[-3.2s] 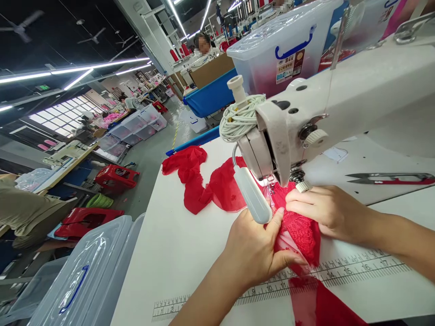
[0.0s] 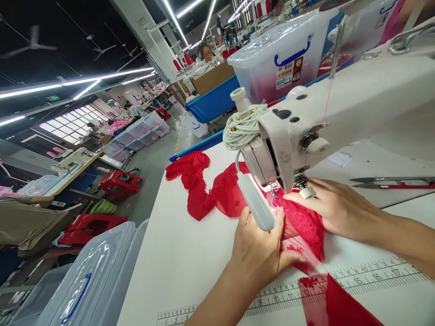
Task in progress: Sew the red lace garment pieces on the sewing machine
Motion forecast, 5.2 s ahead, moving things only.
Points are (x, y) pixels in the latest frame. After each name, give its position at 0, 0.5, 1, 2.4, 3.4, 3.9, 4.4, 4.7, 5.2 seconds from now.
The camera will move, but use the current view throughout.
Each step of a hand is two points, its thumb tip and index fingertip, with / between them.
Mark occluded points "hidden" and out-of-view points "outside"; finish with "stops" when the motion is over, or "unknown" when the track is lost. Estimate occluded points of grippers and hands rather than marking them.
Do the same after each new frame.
red lace garment piece: (301, 226) (302, 228) (301, 228) (290, 207) (287, 206) (299, 219) stops
left hand: (315, 262)/(281, 210) (318, 259)/(286, 213) (279, 225)/(287, 222) (270, 213)/(276, 219) (274, 210)/(282, 215) (279, 220)/(286, 218) (315, 261)/(290, 221) (339, 289)/(291, 221) (332, 284)/(287, 215)

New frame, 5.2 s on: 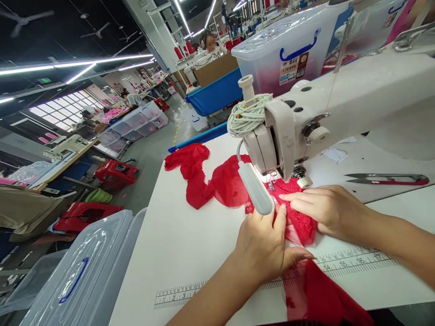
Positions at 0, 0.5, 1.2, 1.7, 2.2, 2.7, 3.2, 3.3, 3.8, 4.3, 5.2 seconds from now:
red lace garment piece: (294, 213) (292, 210) (290, 206) (289, 203) (286, 197) (282, 190) (284, 197) (284, 197) (283, 195) (280, 191) (282, 187)
left hand: (320, 265)/(283, 206) (308, 245)/(278, 199) (314, 255)/(281, 203) (303, 238)/(277, 197) (265, 210)/(277, 217) (277, 206)/(281, 204) (294, 225)/(288, 211) (316, 248)/(289, 211) (320, 256)/(285, 207) (311, 239)/(279, 198) (307, 236)/(275, 196)
right hand: (312, 211)/(289, 209) (310, 204)/(295, 208) (306, 198)/(296, 206) (305, 196)/(284, 194) (299, 204)/(288, 212) (288, 205)/(286, 210) (304, 200)/(298, 212) (305, 199)/(299, 212) (298, 198)/(293, 207) (298, 192)/(286, 199) (295, 201)/(286, 204)

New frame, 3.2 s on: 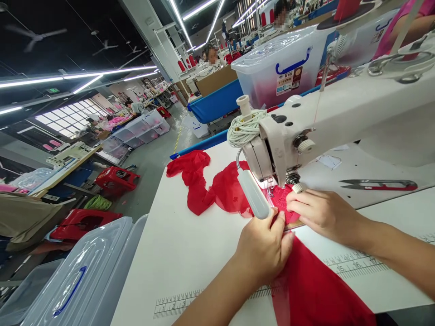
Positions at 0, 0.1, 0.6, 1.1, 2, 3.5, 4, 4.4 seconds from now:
red lace garment piece: (282, 203) (282, 202) (281, 201) (278, 197) (280, 192) (281, 192) stops
red lace garment piece: (316, 285) (316, 285) (316, 285) (316, 285) (316, 285) (316, 285) (323, 302) (306, 300)
left hand: (291, 230)/(286, 216) (312, 251)/(287, 216) (316, 260)/(283, 212) (308, 244)/(278, 204) (304, 240)/(273, 201) (242, 202)/(238, 198) (280, 231)/(270, 231) (248, 232)/(255, 221)
right hand: (301, 205)/(296, 217) (302, 205)/(296, 217) (295, 203)/(291, 213) (295, 198)/(284, 204) (292, 206)/(284, 210) (301, 196)/(290, 203) (306, 185)/(298, 193) (322, 253)/(305, 232)

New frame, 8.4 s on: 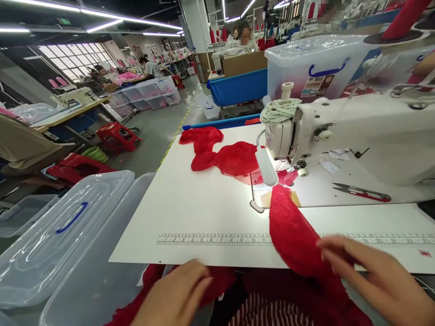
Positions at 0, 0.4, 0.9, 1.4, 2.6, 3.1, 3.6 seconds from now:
red lace garment piece: (298, 235) (297, 231) (305, 227) (290, 234) (293, 238) (295, 225) (296, 233)
left hand: (219, 273)/(224, 283) (281, 227)/(276, 230) (281, 220)/(274, 208) (289, 207)/(280, 213) (280, 212)/(273, 206) (248, 186)/(256, 186) (272, 197)/(276, 194)
right hand: (319, 242)/(312, 239) (306, 225)/(304, 230) (308, 206)/(304, 204) (301, 231)/(286, 230) (297, 210)/(289, 216) (295, 205)/(275, 201) (297, 205)/(276, 195)

